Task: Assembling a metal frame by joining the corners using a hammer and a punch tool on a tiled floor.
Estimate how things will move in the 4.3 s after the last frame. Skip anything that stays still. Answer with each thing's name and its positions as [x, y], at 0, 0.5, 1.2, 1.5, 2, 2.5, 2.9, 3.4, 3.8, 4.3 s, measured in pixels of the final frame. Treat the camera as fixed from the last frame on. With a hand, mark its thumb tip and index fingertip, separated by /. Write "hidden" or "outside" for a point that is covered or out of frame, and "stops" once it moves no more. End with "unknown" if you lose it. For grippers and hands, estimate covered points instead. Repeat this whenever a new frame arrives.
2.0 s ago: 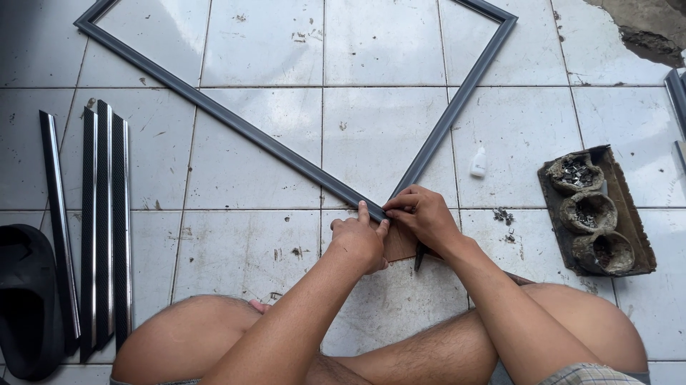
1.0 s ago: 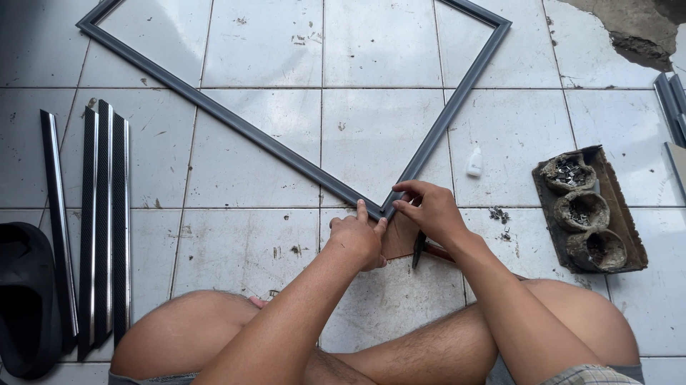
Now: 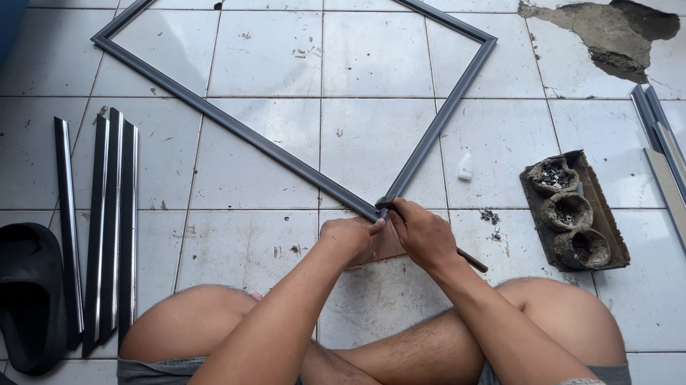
small wooden-handled hammer: [418, 228] [414, 217] [410, 212] [406, 221] [405, 225] [407, 219] [418, 234] [454, 242] stops
right hand: [392, 210]/[391, 208] [392, 203]/[396, 203] [389, 202]/[395, 206] [387, 211]/[392, 213] [387, 218]/[391, 220] [389, 212]/[394, 215] [395, 218]/[398, 221] [476, 235]/[476, 221] [511, 243]/[506, 237] [500, 250]/[494, 246]

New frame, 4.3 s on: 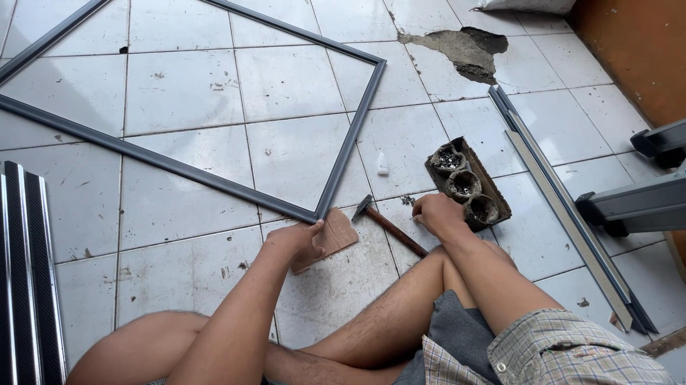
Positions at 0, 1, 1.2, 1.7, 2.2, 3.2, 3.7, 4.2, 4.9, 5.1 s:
small wooden-handled hammer: [392, 229] [392, 229] [392, 229] [392, 229] [392, 229] [368, 203] [349, 212] [345, 224] [347, 225] [345, 217]
left hand: [323, 252]/[320, 226] [310, 238]/[297, 214] [308, 238]/[294, 213] [307, 234]/[297, 210] [308, 236]/[296, 212] [300, 244]/[295, 211] [291, 243]/[297, 211] stops
right hand: [420, 219]/[415, 217] [316, 211]/[314, 209] [316, 214]/[315, 211] [320, 210]/[319, 210] [319, 211]/[317, 210] [355, 194]/[356, 196] [327, 201]/[325, 195] [324, 214]/[319, 207] [324, 213]/[319, 209] [325, 207]/[323, 202]

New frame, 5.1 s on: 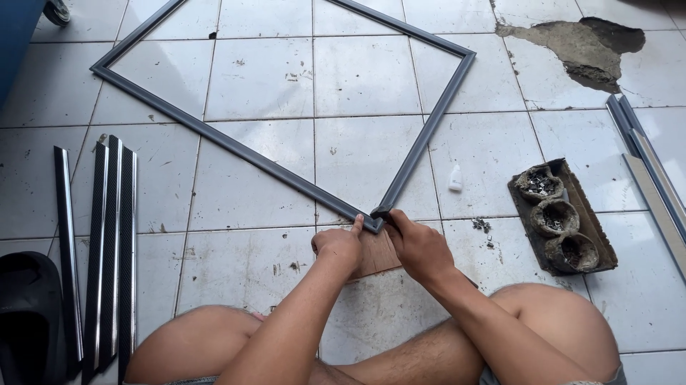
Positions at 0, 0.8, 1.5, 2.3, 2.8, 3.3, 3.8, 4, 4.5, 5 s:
gray rectangular frame: [287, 72] [287, 72] [287, 72] [297, 71] [301, 77] [329, 60] [365, 57] [333, 49] [288, 49] [334, 57]
small wooden-handled hammer: [408, 234] [406, 230] [411, 242] [436, 279] stops
left hand: [345, 251]/[356, 221] [345, 245]/[357, 217] [344, 246]/[355, 218] [375, 239]/[372, 204] [376, 239]/[368, 208] [388, 230]/[389, 203] [279, 196]/[290, 173] [377, 160]/[370, 197] [297, 176]/[276, 193] [327, 187]/[296, 182]
right hand: [390, 227]/[389, 220] [388, 224]/[391, 220] [389, 231]/[389, 229] [417, 265]/[415, 260] [412, 186]/[412, 195] [437, 159]/[431, 162] [506, 148]/[490, 146] [451, 159]/[411, 157] [414, 173]/[389, 172] [386, 193]/[388, 196]

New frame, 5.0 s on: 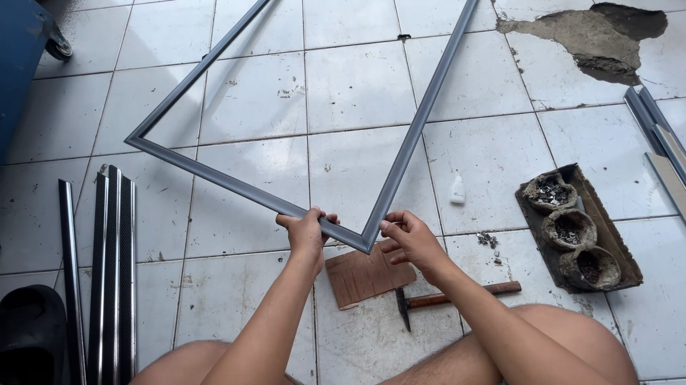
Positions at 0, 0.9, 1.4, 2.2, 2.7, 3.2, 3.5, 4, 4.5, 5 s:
gray rectangular frame: [322, 75] [354, 87] [353, 91] stops
brown cardboard piece: [369, 274] [367, 287] [376, 284] stops
tiny metal corner nail: hidden hidden hidden hidden hidden [421, 269] [386, 262] [367, 255] [367, 254] [371, 263]
left hand: [319, 215]/[288, 210] [340, 260]/[347, 244] [359, 299]/[361, 262] [352, 307]/[347, 283] [358, 324]/[360, 279] [358, 324]/[358, 277] [360, 322]/[361, 272] [359, 315]/[365, 266] [361, 315]/[366, 266] [357, 319]/[366, 270]
right hand: [380, 221]/[384, 221] [391, 296]/[388, 258] [392, 299]/[392, 265] [499, 269]/[495, 263] [484, 270]/[487, 267] [427, 272]/[426, 268] [391, 265]/[391, 260] [371, 258]/[369, 252] [372, 257]/[368, 250] [395, 279]/[395, 270]

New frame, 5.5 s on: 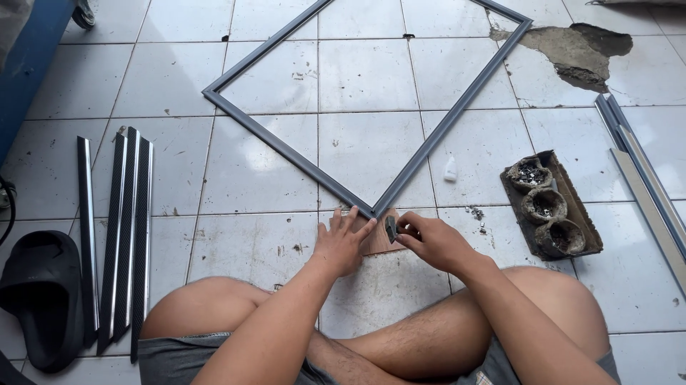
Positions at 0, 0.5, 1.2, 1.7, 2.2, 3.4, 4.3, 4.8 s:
small wooden-handled hammer: [415, 234] [410, 226] [404, 228] [407, 219] [397, 210] [409, 221] [459, 228] [459, 228]
left hand: [357, 257]/[370, 220] [361, 242]/[368, 220] stops
right hand: [403, 237]/[401, 232] [383, 208]/[380, 207] [379, 212]/[381, 212] [385, 204]/[386, 204] [377, 199]/[383, 198] [381, 212]/[384, 216] [443, 227]/[441, 223] [468, 209]/[469, 206]

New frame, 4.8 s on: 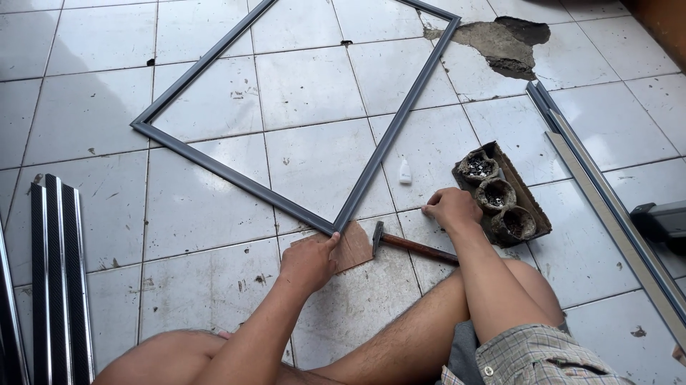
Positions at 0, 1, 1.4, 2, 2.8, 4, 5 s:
small wooden-handled hammer: [415, 247] [415, 247] [415, 247] [415, 247] [415, 247] [415, 247] [362, 238]
left hand: [331, 261]/[334, 238] [322, 255]/[321, 227] [322, 255]/[319, 225] [323, 256]/[319, 225] [323, 256]/[319, 225] [325, 256]/[320, 226] [315, 262]/[323, 233]
right hand: [429, 210]/[429, 206] [339, 223]/[336, 217] [338, 230]/[326, 224] [339, 225]/[326, 211] [336, 227]/[333, 223] [342, 217]/[341, 214] [343, 226]/[346, 224]

